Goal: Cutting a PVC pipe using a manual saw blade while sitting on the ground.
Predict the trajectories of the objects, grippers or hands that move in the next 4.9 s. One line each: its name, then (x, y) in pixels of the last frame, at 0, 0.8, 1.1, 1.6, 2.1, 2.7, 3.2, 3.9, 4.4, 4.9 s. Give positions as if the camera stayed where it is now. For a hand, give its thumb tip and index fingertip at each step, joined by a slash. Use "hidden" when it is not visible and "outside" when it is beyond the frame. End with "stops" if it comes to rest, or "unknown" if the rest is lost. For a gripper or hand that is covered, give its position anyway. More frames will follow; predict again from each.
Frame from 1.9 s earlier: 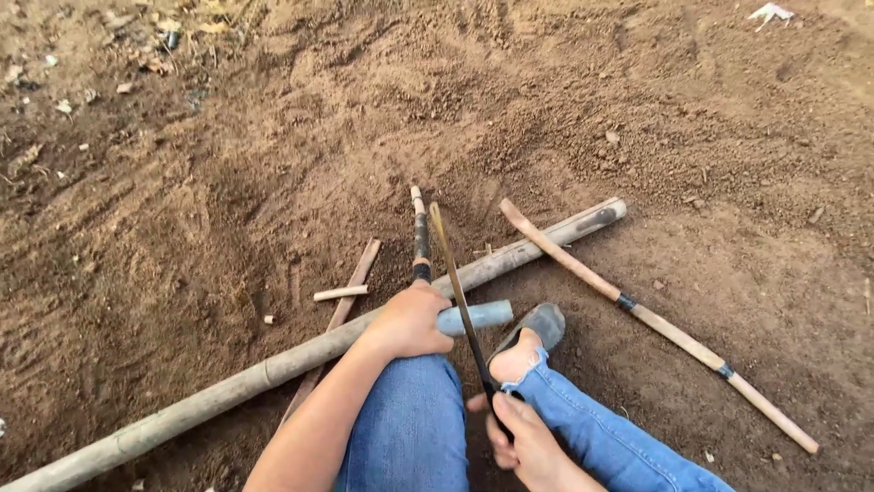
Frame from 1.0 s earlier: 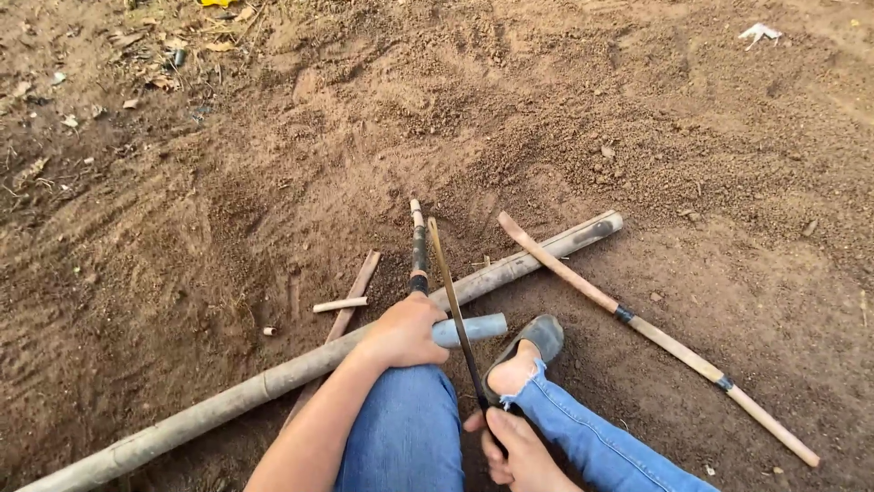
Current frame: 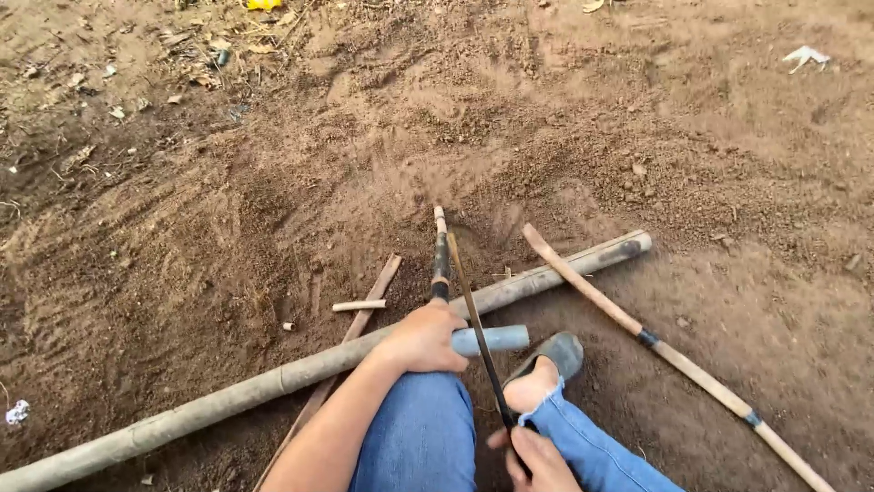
hacksaw blade with black handle: (483, 348) (497, 359) (489, 356) (494, 379) (492, 367) (493, 371) (496, 378) (472, 322) (478, 332) (480, 326)
right hand: (521, 426)/(495, 444) (532, 439)/(505, 457) (536, 459)/(523, 455) (528, 463)/(513, 477) (528, 443)/(504, 467) (533, 452)/(509, 477) (534, 455)/(513, 477) (510, 410)/(484, 432) stops

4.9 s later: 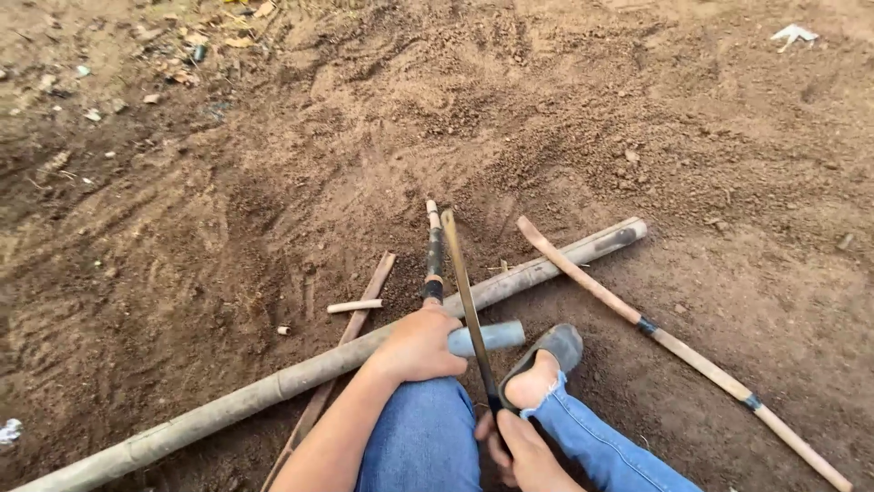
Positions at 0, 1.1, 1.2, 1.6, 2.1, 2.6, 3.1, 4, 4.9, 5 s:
hacksaw blade with black handle: (475, 328) (487, 366) (487, 367) (486, 367) (484, 376) (484, 362) (482, 369) (483, 323) (496, 371) (486, 351)
right hand: (507, 411)/(481, 440) (528, 450)/(504, 481) (529, 453)/(508, 483) (525, 448)/(503, 480) (526, 452)/(502, 487) (529, 440)/(506, 471) (519, 440)/(498, 470) (516, 400)/(493, 430) (535, 449)/(514, 474) (524, 425)/(500, 451)

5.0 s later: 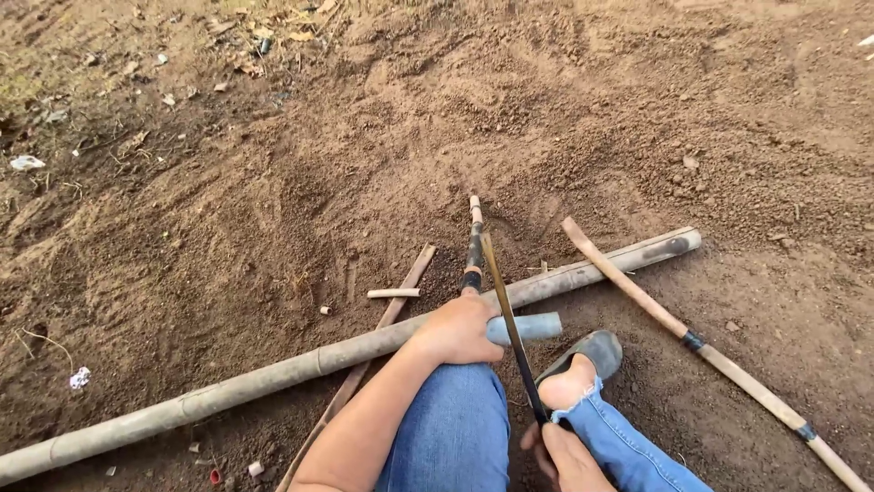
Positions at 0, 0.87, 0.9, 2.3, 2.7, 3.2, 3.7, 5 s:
hacksaw blade with black handle: (518, 344) (524, 374) (525, 383) (501, 332) (503, 345) (506, 345) (508, 339) (501, 318)
right hand: (552, 422)/(525, 444) (557, 452)/(546, 479) (558, 454)/(546, 482) (534, 420)/(516, 452) (540, 438)/(521, 468) (546, 419)/(514, 447) (543, 404)/(510, 432) (530, 408)/(510, 426)

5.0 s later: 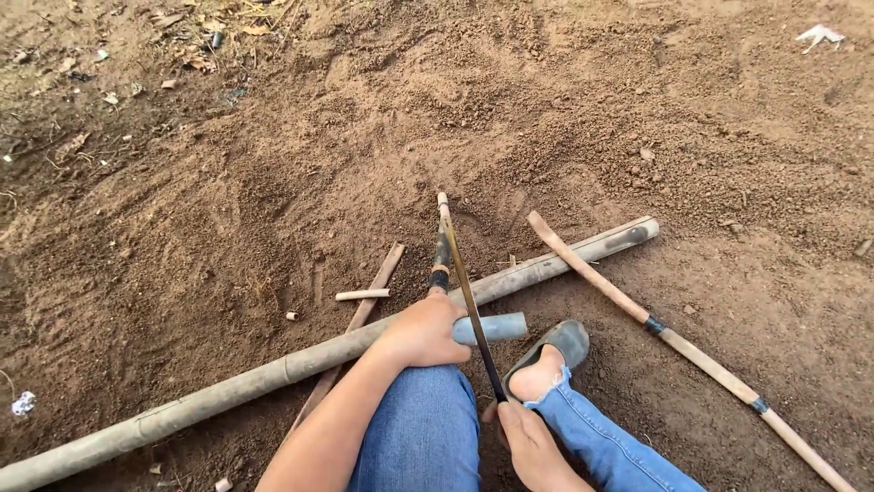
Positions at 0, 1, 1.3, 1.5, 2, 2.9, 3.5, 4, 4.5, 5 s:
hacksaw blade with black handle: (475, 321) (485, 327) (495, 378) (484, 340) (490, 353) (503, 393) (472, 347) stops
right hand: (507, 410)/(489, 430) (509, 419)/(495, 442) (526, 456)/(515, 481) (510, 429)/(499, 452) (503, 442)/(501, 464) (515, 477)/outside (495, 442)/(492, 452) (487, 445)/(487, 454) stops

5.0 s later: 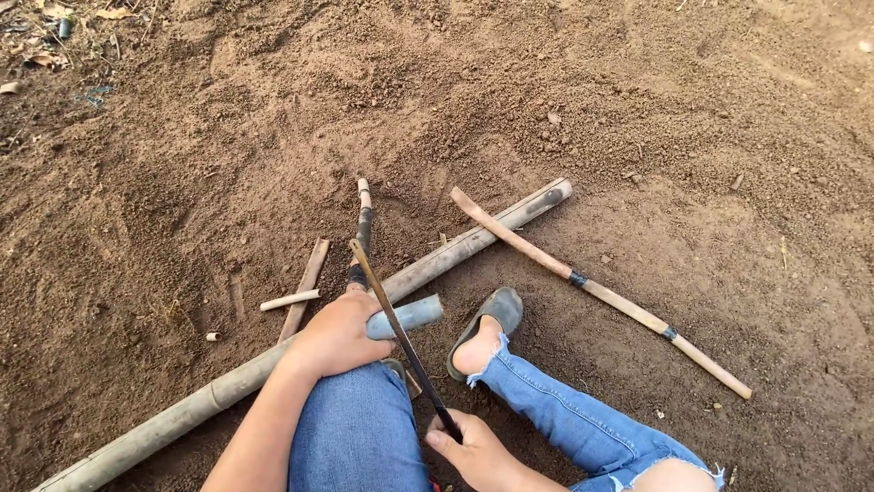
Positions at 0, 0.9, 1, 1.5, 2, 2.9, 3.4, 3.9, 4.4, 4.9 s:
hacksaw blade with black handle: (406, 342) (405, 342) (406, 343) (411, 344) (413, 344) (413, 347) (412, 345) (428, 351) (423, 345) (430, 350)
right hand: (430, 437)/(433, 445) (432, 437)/(432, 444) (432, 437)/(433, 444) (436, 438)/(440, 446) (438, 436)/(441, 445) (452, 418)/(435, 447) (448, 428)/(429, 452) (469, 420)/(450, 451) (463, 419)/(445, 452) (469, 424)/(458, 455)

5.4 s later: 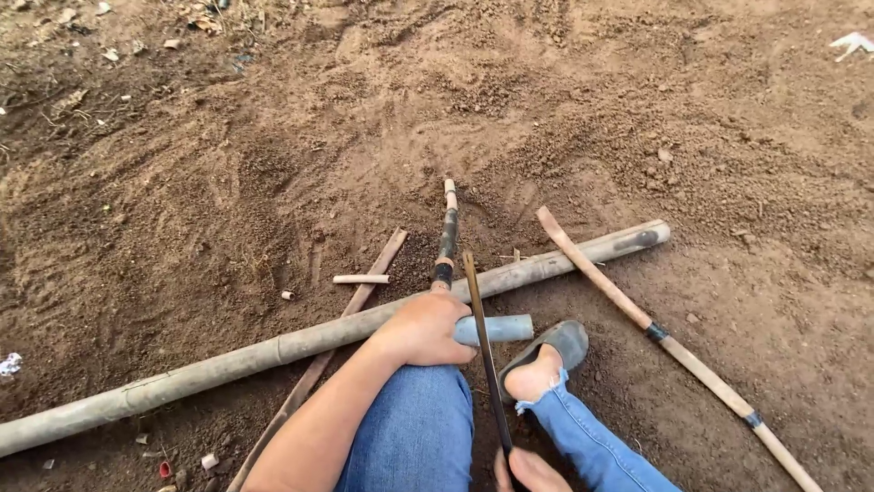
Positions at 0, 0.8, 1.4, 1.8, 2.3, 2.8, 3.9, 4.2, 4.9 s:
hacksaw blade with black handle: (488, 358) (480, 340) (489, 354) (483, 331) (481, 325) (476, 332) (486, 371) (474, 319) (478, 372)
right hand: (515, 449)/(499, 474) (506, 417)/(487, 450) (519, 433)/(496, 468) (512, 409)/(488, 444) (507, 404)/(481, 437) (504, 406)/(479, 441) (513, 440)/(488, 477) (494, 397)/(470, 431) (507, 443)/(481, 473)

